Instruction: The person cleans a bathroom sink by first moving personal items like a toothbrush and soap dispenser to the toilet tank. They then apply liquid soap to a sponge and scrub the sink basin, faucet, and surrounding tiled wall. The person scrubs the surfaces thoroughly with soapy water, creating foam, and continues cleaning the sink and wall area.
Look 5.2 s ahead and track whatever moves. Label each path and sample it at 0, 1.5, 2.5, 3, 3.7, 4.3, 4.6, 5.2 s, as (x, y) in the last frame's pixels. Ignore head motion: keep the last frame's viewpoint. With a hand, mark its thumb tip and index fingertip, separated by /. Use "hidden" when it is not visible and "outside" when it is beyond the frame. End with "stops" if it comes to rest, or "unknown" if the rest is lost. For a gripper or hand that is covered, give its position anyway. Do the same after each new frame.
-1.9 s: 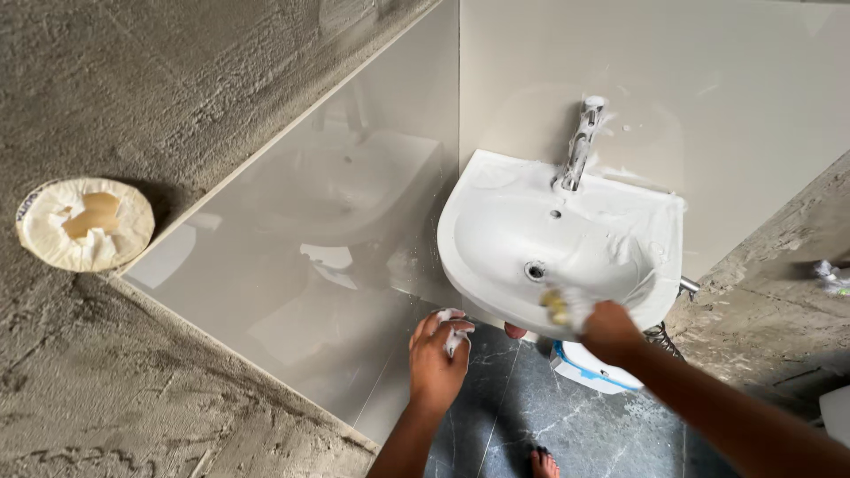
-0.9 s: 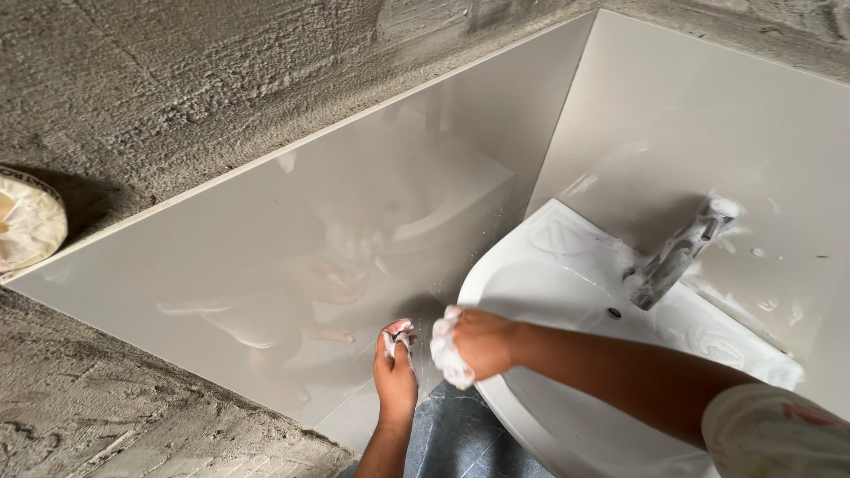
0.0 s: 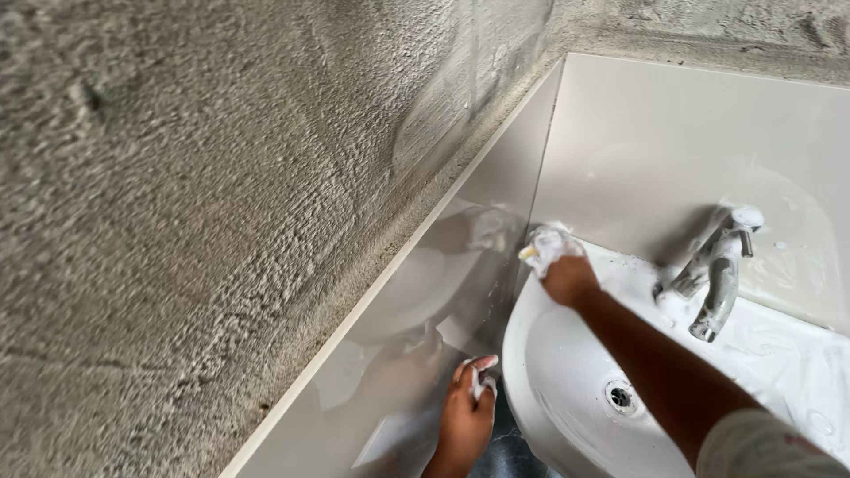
soapy yellow sponge: (539, 250) (544, 270) (549, 286) (612, 274) (540, 311) (531, 363) outside (542, 412)
left hand: (487, 379)/(489, 359) (519, 335)/(527, 294) (519, 334)/(527, 293) (517, 332)/(524, 295) (520, 332)/(511, 282) (527, 322)/(524, 291) (525, 324)/(523, 293) (533, 328)/(532, 298)
right hand: (562, 309)/(571, 313) (559, 303)/(565, 307) (580, 307)/(587, 312) (603, 302)/(609, 279) (538, 327)/(536, 307) (537, 376)/(531, 366) (616, 466)/(624, 462) (558, 410)/(567, 414)

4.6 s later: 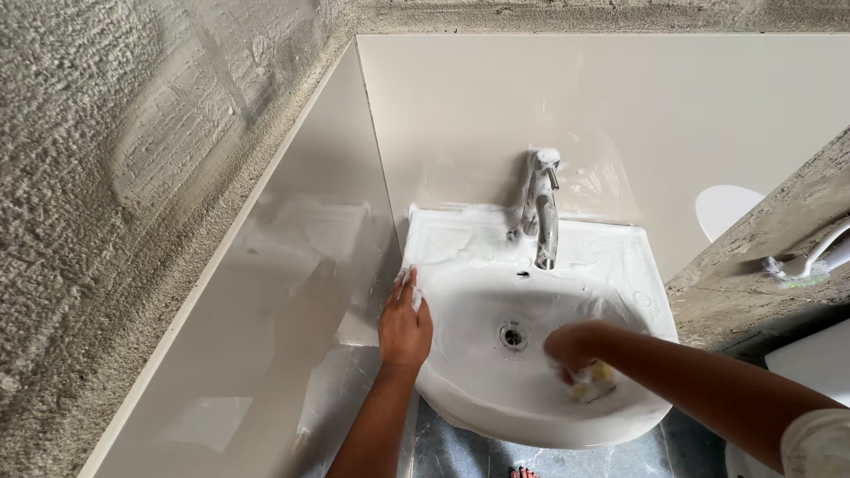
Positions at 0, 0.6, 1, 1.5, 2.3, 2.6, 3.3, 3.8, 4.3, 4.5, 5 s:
soapy yellow sponge: (591, 381) (469, 368) (531, 375) (472, 364) (483, 371) (477, 332) (466, 287) (488, 378) (460, 376) (466, 381) (519, 296)
left hand: (420, 298)/(410, 269) (429, 299)/(422, 271) (433, 300)/(436, 262) (440, 291)/(436, 262) (440, 289)/(437, 262) (439, 288)/(435, 259) (429, 297)/(431, 261) (424, 292)/(431, 261) (422, 288)/(423, 259) (425, 274)/(425, 258) (427, 275)/(431, 265)
right hand: (538, 389)/(543, 382) (481, 361)/(490, 361) (511, 368)/(497, 356) (481, 368)/(473, 361) (500, 380)/(482, 359) (492, 342)/(484, 340) (484, 299)/(464, 289) (500, 391)/(488, 381) (460, 370)/(461, 369) (475, 380)/(470, 377) (535, 318)/(525, 294)

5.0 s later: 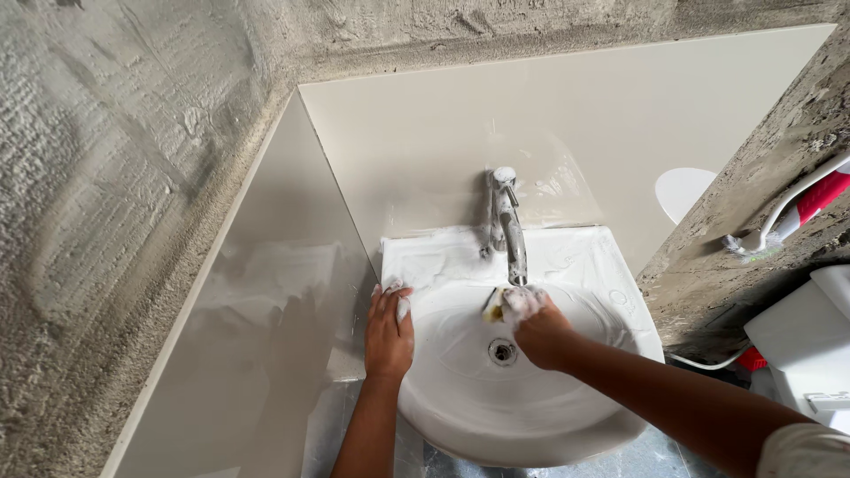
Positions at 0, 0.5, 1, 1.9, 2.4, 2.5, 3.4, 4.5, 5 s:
soapy yellow sponge: (501, 307) (528, 294) (428, 348) (489, 347) (478, 334) (476, 339) (457, 390) (417, 261) (415, 276)
left hand: (403, 303)/(407, 291) (410, 304)/(412, 297) (411, 302)/(415, 292) (412, 302)/(414, 291) (413, 302)/(416, 293) (412, 302)/(414, 292) (411, 303)/(415, 292) (396, 296)/(394, 277) (397, 299)/(384, 270)
right hand: (519, 327)/(506, 304) (550, 313)/(530, 292) (436, 372)/(439, 372) (500, 348)/(482, 340) (501, 351)/(496, 347) (519, 351)/(516, 347) (467, 378)/(472, 379) (421, 292)/(420, 274) (421, 312)/(430, 310)

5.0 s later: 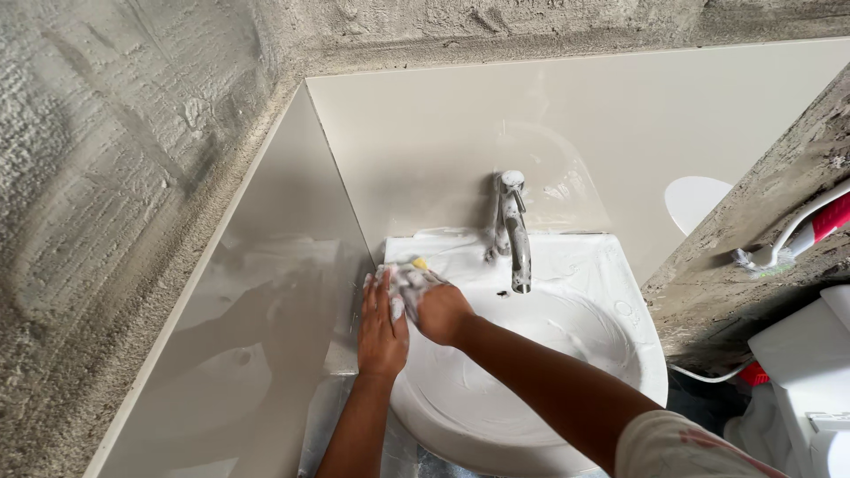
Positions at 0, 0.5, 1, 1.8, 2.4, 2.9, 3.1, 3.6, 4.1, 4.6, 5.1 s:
soapy yellow sponge: (416, 276) (464, 269) (400, 307) (385, 389) (634, 441) (495, 457) (632, 381) (576, 252) (515, 227) (487, 234) (498, 237)
left hand: (397, 300)/(384, 270) (398, 300)/(387, 274) (380, 314)/(380, 280) (382, 296)/(394, 281) (404, 345)/(392, 306) (411, 343)/(380, 311) (413, 355)/(380, 314) (422, 351)/(381, 312) (424, 347)/(383, 308) stops
right hand: (420, 314)/(429, 312) (469, 291)/(462, 264) (407, 330)/(402, 316) (412, 428)/(418, 423) (633, 460)/(593, 415) (498, 468)/(486, 442) (608, 396)/(612, 397) (595, 271)/(583, 256) (516, 239)/(504, 219) (513, 245)/(515, 241) (529, 247)/(535, 248)

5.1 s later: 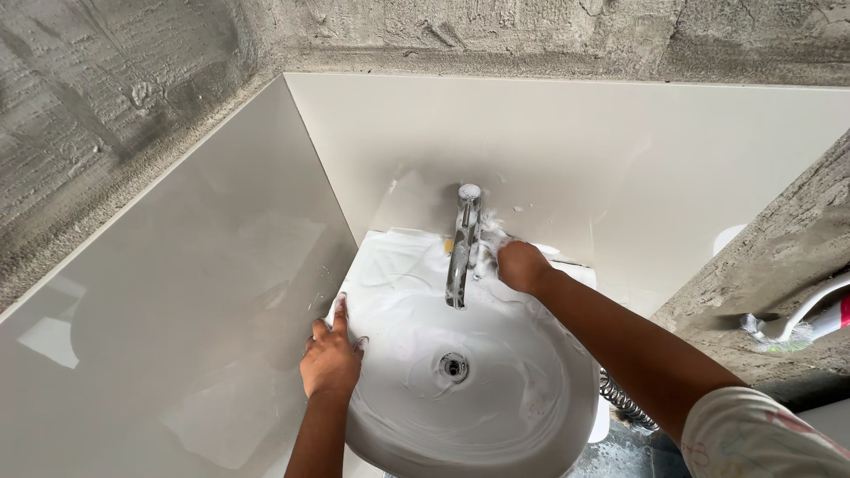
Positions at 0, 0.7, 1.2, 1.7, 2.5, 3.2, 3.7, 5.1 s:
soapy yellow sponge: (475, 252) (488, 255) (532, 264) (523, 271) (582, 281) (563, 278) (411, 447) (385, 243)
left hand: (364, 341)/(337, 296) (361, 342)/(335, 297) (356, 343)/(337, 296) (357, 341)/(342, 291) (362, 335)/(346, 285) (359, 338)/(346, 288) (335, 301)/(335, 280) (350, 332)/(338, 290)
right hand: (504, 268)/(511, 270) (492, 276)/(492, 269) (523, 281)/(531, 271) (523, 291)/(529, 295) (568, 286)/(588, 281) (555, 289)/(569, 291) (405, 464)/(404, 455) (400, 287)/(406, 290)

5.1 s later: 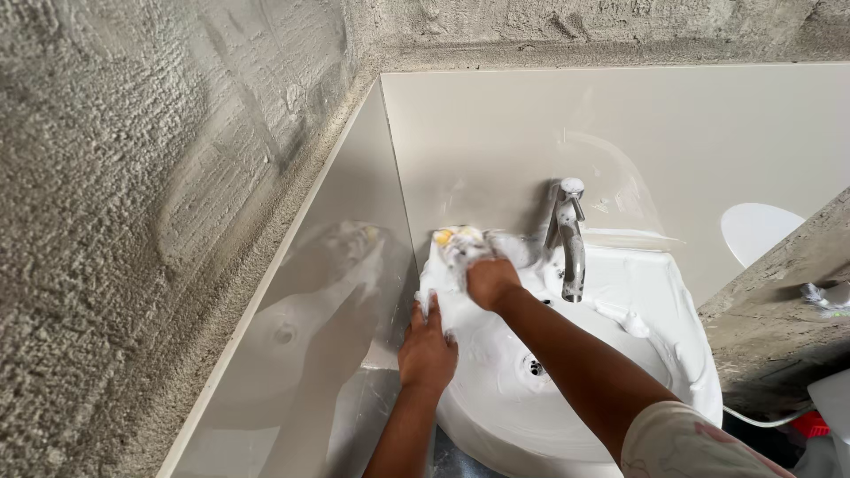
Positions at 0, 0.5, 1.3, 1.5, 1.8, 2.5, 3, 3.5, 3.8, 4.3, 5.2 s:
soapy yellow sponge: (453, 243) (433, 255) (599, 269) (561, 273) (476, 312) (480, 388) (464, 351) (542, 408) (495, 326) (614, 328) (558, 403)
left hand: (449, 336)/(429, 293) (452, 336)/(422, 293) (455, 327)/(429, 288) (457, 329)/(431, 288) (452, 324)/(434, 287) (440, 303)/(425, 282) (430, 307)/(428, 283) (434, 310)/(433, 288) (432, 308)/(430, 288) (440, 309)/(435, 289) (442, 307)/(435, 288)
right hand: (475, 286)/(478, 289) (452, 276)/(456, 276) (591, 274)/(595, 268) (556, 280)/(563, 266) (481, 336)/(477, 316) (482, 387)/(466, 383) (481, 368)/(469, 363) (531, 380)/(540, 378) (470, 340)/(471, 338) (618, 349)/(600, 334) (549, 397)/(541, 385)

